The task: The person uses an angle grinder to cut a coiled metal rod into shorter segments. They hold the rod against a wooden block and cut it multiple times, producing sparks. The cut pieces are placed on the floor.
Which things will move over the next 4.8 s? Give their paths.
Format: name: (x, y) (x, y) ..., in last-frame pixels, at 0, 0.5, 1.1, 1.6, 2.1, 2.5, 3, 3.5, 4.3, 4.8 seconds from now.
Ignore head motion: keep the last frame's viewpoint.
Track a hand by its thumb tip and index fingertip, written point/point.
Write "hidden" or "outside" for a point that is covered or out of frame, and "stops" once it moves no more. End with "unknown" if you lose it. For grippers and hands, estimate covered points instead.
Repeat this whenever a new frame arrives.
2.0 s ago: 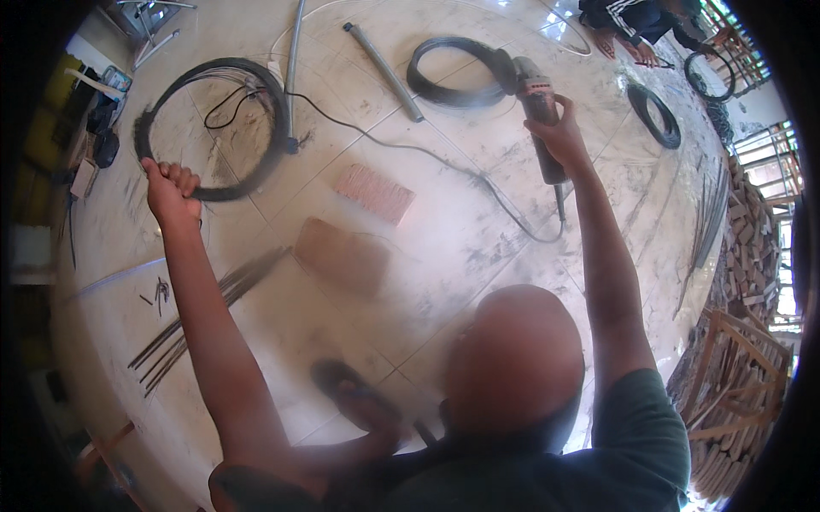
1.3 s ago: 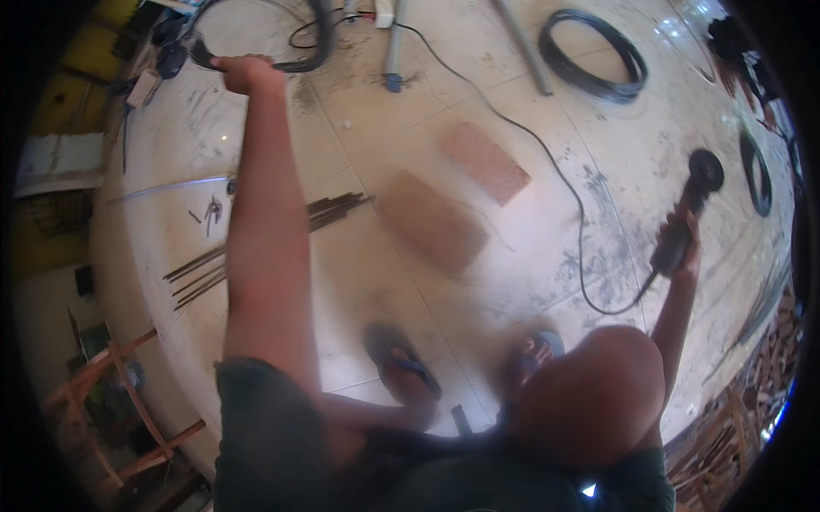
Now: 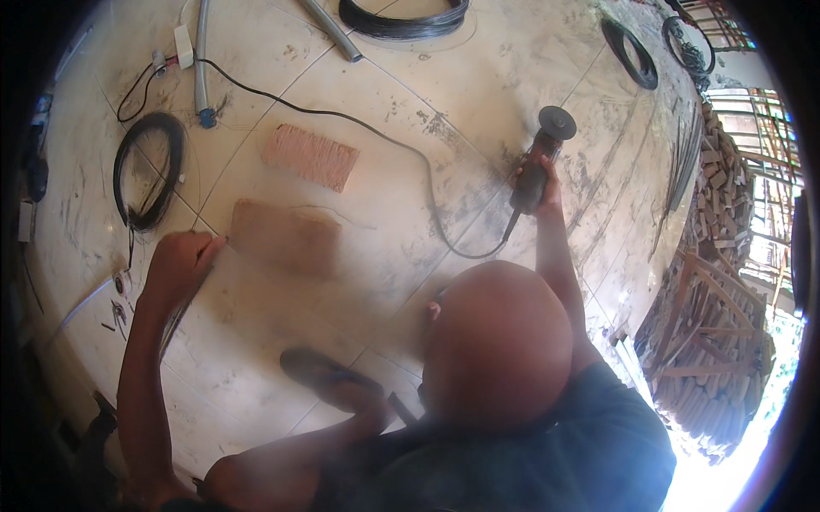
angle grinder: (538, 164) (540, 154) (543, 151) (541, 152) (536, 152) (536, 157) (519, 172) stops
dark metal wire coil: (404, 10) (404, 10) (404, 10) (404, 10) (404, 10) (404, 10) (404, 10) outside outside hidden
left hand: (217, 235)/(194, 250) (222, 285)/(215, 298) (238, 281)/(230, 299) (228, 287)/(223, 294) (250, 196)/(239, 196) (105, 210)/(106, 205) (226, 313)/(231, 295) (223, 349)/(223, 343) (218, 310)/(221, 303) (122, 275)/(80, 255)
right hand: (544, 153)/(528, 155) (540, 145)/(528, 148) (549, 148)/(538, 152) (551, 150)/(542, 155) (544, 149)/(539, 155) (544, 157)/(542, 162) (469, 30)/(471, 34) (379, 28)/(399, 18) outside outside

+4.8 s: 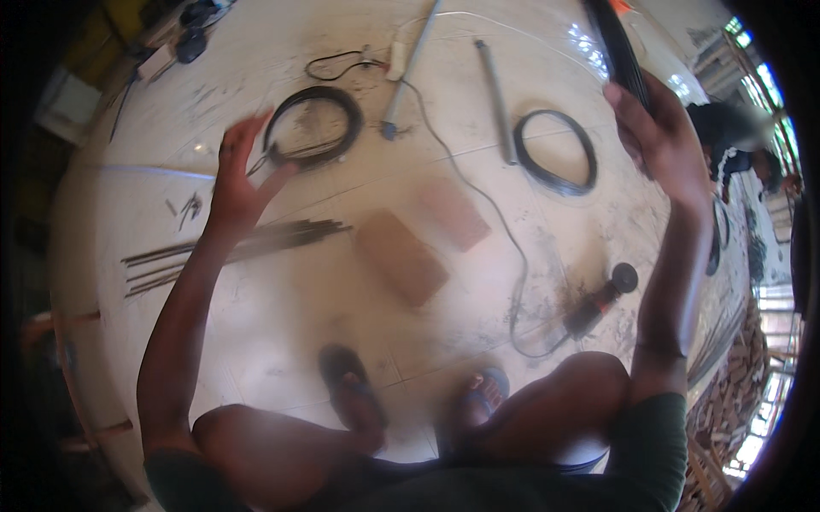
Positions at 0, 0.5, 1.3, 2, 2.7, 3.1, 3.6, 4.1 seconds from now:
dark metal wire coil: (620, 54) (369, 277) (348, 287) (343, 276) (342, 290) (358, 297) (353, 297) (384, 290)
pink brick: (452, 214) (452, 214) (452, 214) (452, 214) (452, 214) (452, 214) (482, 204) (499, 223)
brown block: (400, 257) (400, 257) (400, 257) (400, 257) (400, 257) (416, 267) (408, 261) (408, 261)
left hand: (289, 173)/(267, 124) (304, 225)/(293, 246) (308, 206)/(327, 261) (315, 234)/(318, 256) (314, 254)/(311, 285) (328, 310)/(311, 323) (299, 306)/(288, 321) (296, 242)/(286, 289)
right hand: (605, 84)/(612, 99) (445, 184)/(454, 208) (465, 278)/(476, 271) (506, 121)/(506, 105) (386, 242)/(374, 211) (379, 269)/(361, 233) (444, 202)/(440, 189) (457, 199)/(460, 181)

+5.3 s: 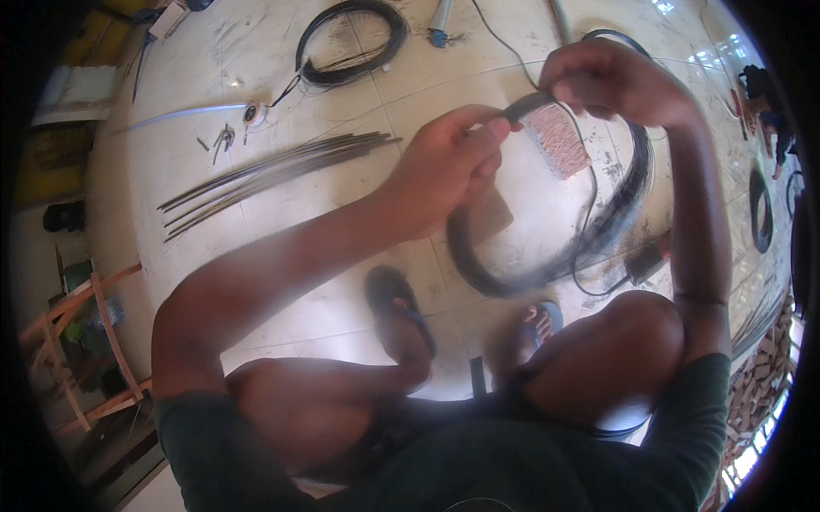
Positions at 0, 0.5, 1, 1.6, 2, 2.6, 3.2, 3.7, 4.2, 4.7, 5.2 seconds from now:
dark metal wire coil: (551, 192) (538, 213) (537, 203) (539, 210) (539, 205) (534, 205) (536, 210) (568, 135) (493, 125) (491, 132) (490, 117)
left hand: (500, 129)/(509, 137) (497, 170)/(493, 162) (489, 189)/(479, 162) (501, 146)/(489, 144) (494, 142)/(493, 135) (502, 276)/(535, 263) (516, 279)/(514, 275) (531, 153)/(512, 158) (433, 101)/(428, 114) (490, 206)/(505, 172) (483, 188)/(488, 170)
right hand: (548, 101)/(550, 105) (515, 142)/(515, 143) (528, 109)/(528, 97) (515, 140)/(512, 137) (560, 121)/(555, 106) (595, 227)/(599, 222) (593, 220)/(597, 220) (638, 161)/(643, 122) (533, 76)/(530, 63) (538, 82)/(541, 61) (679, 255)/(681, 264)

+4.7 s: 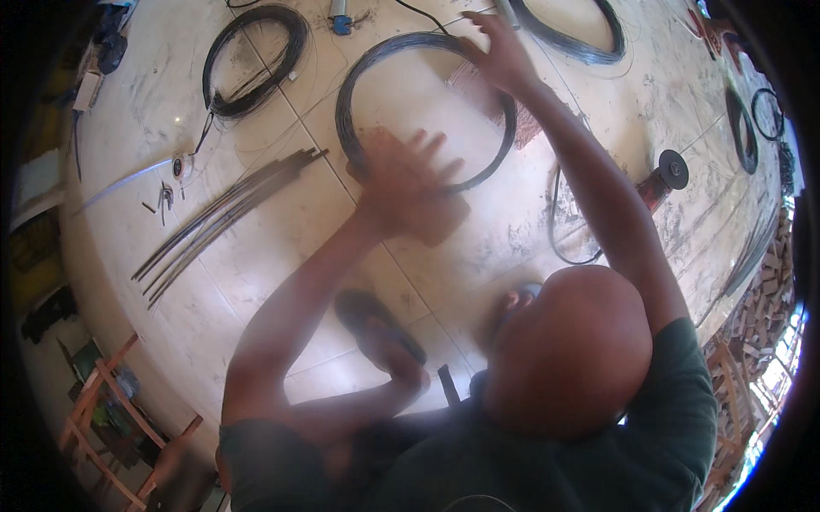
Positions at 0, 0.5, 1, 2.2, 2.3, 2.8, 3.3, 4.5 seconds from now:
angle grinder: (655, 187) (655, 187) (657, 204) outside (497, 6) (155, 216) (172, 176) (143, 226)
dark metal wire coil: (425, 113) (419, 96) (424, 95) (261, 195) stops
left hand: (443, 197)/(450, 155) (431, 178)/(432, 156) (441, 172)/(439, 136) (473, 183)/(459, 92) (535, 190)/(492, 64) (427, 258)/(432, 150) (417, 290)/(447, 175) (412, 297)/(447, 208)
right hand: (467, 42)/(466, 16) (666, 199)/(670, 206) (641, 188)/(636, 190) outside outside (277, 34)/(304, 76) outside/(253, 82) outside/(286, 70)

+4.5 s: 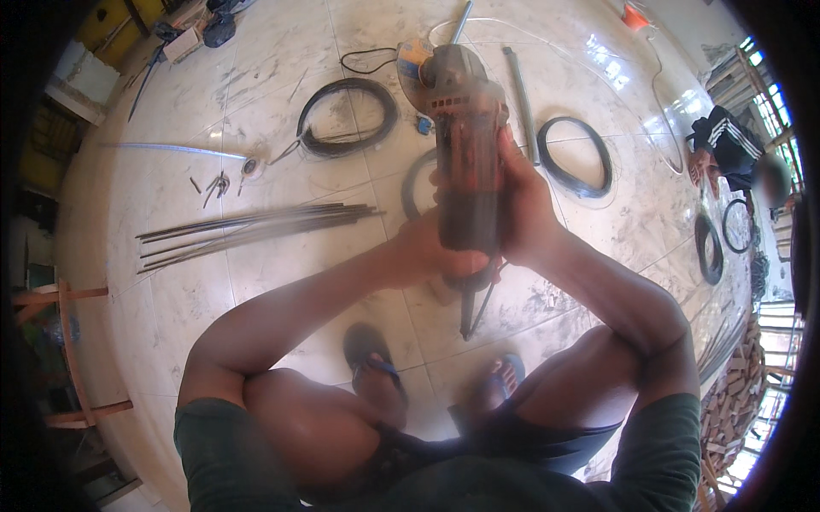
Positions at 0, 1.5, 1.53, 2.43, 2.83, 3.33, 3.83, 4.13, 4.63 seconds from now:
angle grinder: (465, 156) (645, 162) (658, 173) (550, 254) (546, 259) (545, 268) (544, 262) stops
dark metal wire coil: (420, 192) (420, 192) (420, 192) (449, 191) (447, 192) (440, 188) stops
left hand: (484, 263)/(497, 238) (479, 203)/(467, 201) (455, 185)/(441, 184) (421, 165)/(413, 182) (424, 156)/(414, 175) stops
right hand: (508, 126)/(446, 144) (629, 182)/(644, 160) (643, 185)/(658, 164) (549, 272)/(561, 250) (543, 276)/(553, 258) (538, 284)/(551, 263) stops

